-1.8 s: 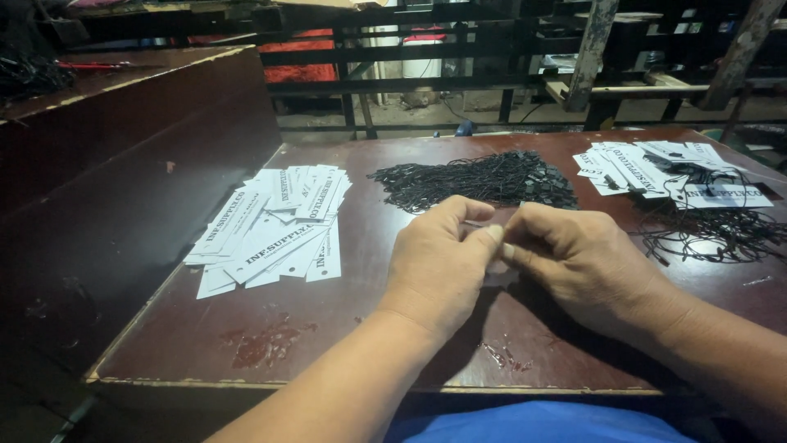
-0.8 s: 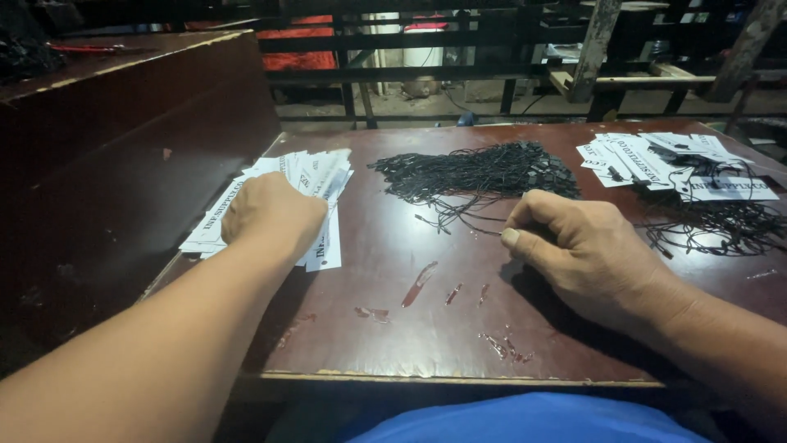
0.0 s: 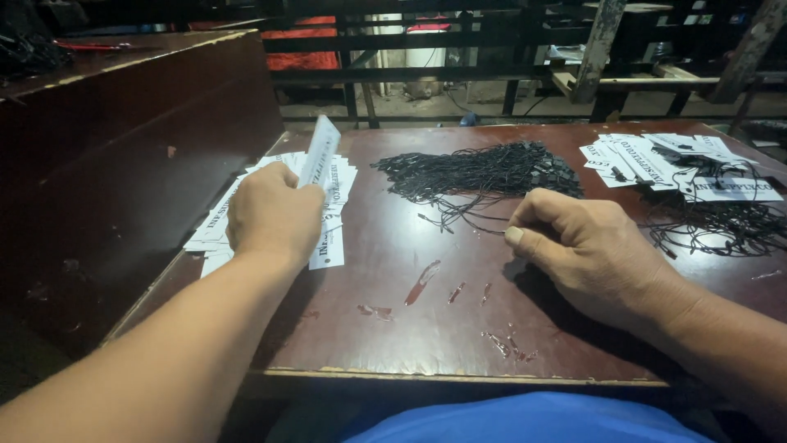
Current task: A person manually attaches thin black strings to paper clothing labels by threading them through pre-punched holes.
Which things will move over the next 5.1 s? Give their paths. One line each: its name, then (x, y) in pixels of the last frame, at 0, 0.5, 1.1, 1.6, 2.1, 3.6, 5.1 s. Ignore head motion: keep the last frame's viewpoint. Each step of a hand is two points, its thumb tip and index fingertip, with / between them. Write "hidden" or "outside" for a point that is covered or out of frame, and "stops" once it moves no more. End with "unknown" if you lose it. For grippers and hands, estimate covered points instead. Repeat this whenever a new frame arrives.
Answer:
white printed paper label: (318, 158) (470, 205) (476, 239) (469, 215) (510, 246) (521, 221) (498, 282)
thin black string: (487, 228) (502, 232) (502, 230) (503, 229) hidden (530, 198) hidden
left hand: (302, 203)/(297, 207) (425, 222)/(433, 229) (450, 243)/(446, 231) (446, 227)/(440, 248) (490, 284)/(510, 241) (531, 232)/(531, 230) (522, 230)/(513, 257)
right hand: (510, 234)/(516, 246) (529, 211)/(532, 220) (524, 221)/(527, 234) (527, 214)/(531, 228) (524, 231)/(517, 244) (527, 220)/(531, 230) (512, 246)/(522, 262)

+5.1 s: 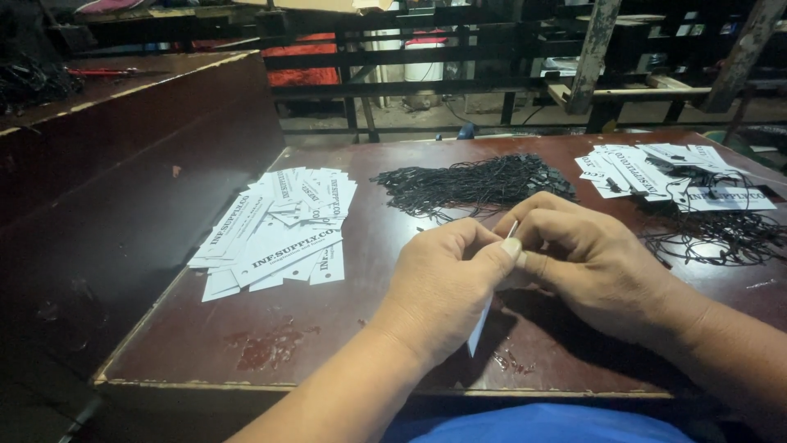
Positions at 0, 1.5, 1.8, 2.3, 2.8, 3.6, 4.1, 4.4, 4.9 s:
white printed paper label: (489, 295) (470, 252) (471, 248) (466, 253) (469, 249) (467, 241) (469, 254) (479, 267) (487, 279)
left hand: (514, 244)/(506, 270) (319, 170)/(335, 185) (324, 206)/(330, 212) (259, 238)/(267, 243) (266, 262)/(273, 266) (244, 180)/(258, 186) (440, 223)/(454, 243) (502, 239)/(515, 260) (510, 246)/(517, 235)
right hand: (505, 259)/(516, 274) (515, 240)/(525, 259) (515, 238)/(526, 254) (511, 244)/(522, 260) (515, 239)/(522, 257) (513, 233)/(524, 248) (489, 255)/(497, 268) (515, 231)/(510, 237) (503, 245)/(508, 257)

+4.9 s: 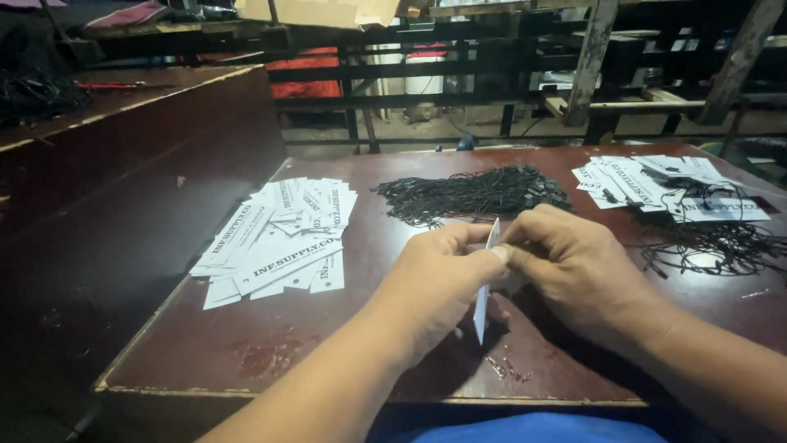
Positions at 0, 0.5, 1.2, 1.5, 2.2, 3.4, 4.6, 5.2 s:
right hand: (501, 253)/(506, 264) (494, 260)/(497, 271) (504, 258)/(507, 273) (500, 261)/(501, 277) (499, 256)/(509, 271) (511, 251)/(512, 267) (518, 252)/(513, 266) (494, 268)/(503, 274)

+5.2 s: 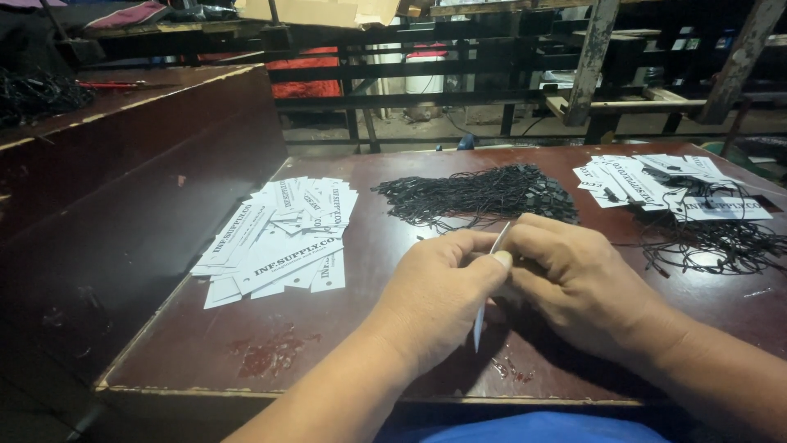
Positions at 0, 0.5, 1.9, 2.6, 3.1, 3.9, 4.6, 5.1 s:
right hand: (494, 267)/(503, 274) (512, 254)/(513, 267) (501, 261)/(487, 267) (493, 267)/(508, 287) (506, 262)/(505, 277) (518, 262)/(513, 277) (521, 259)/(516, 273) (523, 253)/(517, 273)

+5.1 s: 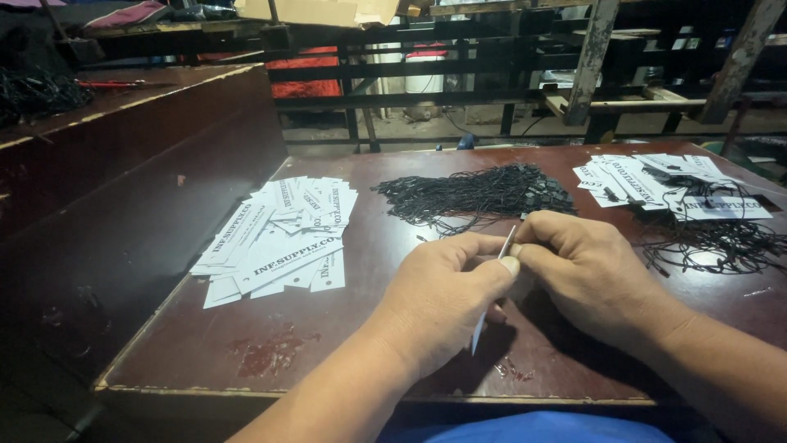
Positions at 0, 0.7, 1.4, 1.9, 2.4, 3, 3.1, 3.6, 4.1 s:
white printed paper label: (487, 299) (487, 299) (487, 299) (486, 298) (482, 310) (513, 326) (512, 327) (494, 326) (506, 328)
thin black string: (521, 220) (521, 220) (521, 219) (519, 219) (491, 239) stops
left hand: (509, 268)/(528, 252) (506, 270)/(531, 256) (506, 267)/(529, 253) (506, 268)/(529, 244) (490, 248)/(485, 265) (491, 251)/(482, 272) stops
right hand: (523, 252)/(517, 272) (524, 254)/(515, 271) (520, 254)/(514, 276) (511, 243)/(515, 269) (491, 269)/(509, 283) (495, 264)/(512, 278) (493, 263)/(511, 277) (496, 269)/(514, 275) (502, 270)/(515, 275)

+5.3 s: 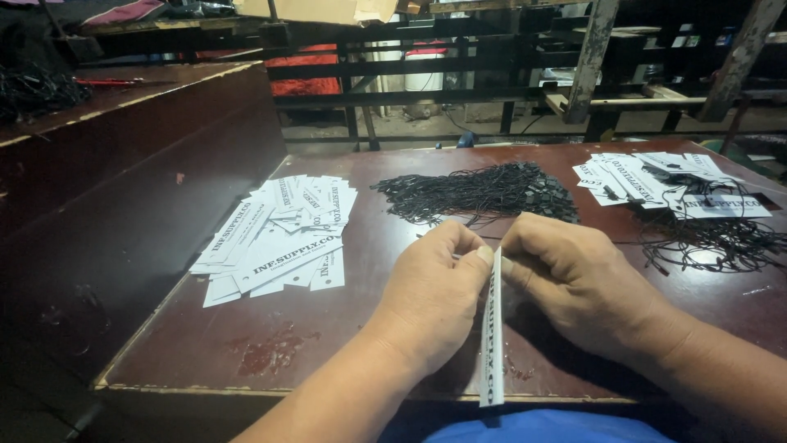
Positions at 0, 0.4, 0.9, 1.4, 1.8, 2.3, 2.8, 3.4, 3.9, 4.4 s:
white printed paper label: (493, 327) (494, 328) (490, 326) (496, 328) (495, 327) (496, 323) (507, 325) (526, 309) (535, 323) (542, 172)
left hand: (486, 250)/(485, 270) (485, 253)/(487, 253) (487, 252)/(484, 270) (486, 255)/(485, 268) (480, 251)/(480, 272) (487, 253)/(486, 272) (488, 256)/(482, 272) (479, 250)/(478, 269) (473, 247)/(474, 267) (469, 243)/(472, 260)
right hand: (499, 265)/(513, 275) (498, 267)/(511, 276) (498, 265)/(513, 273) (497, 266)/(513, 274) (496, 266)/(511, 275) (500, 262)/(508, 269) (496, 264)/(508, 274) (490, 271)/(493, 256) (491, 294)/(495, 267) (516, 229)/(499, 237)

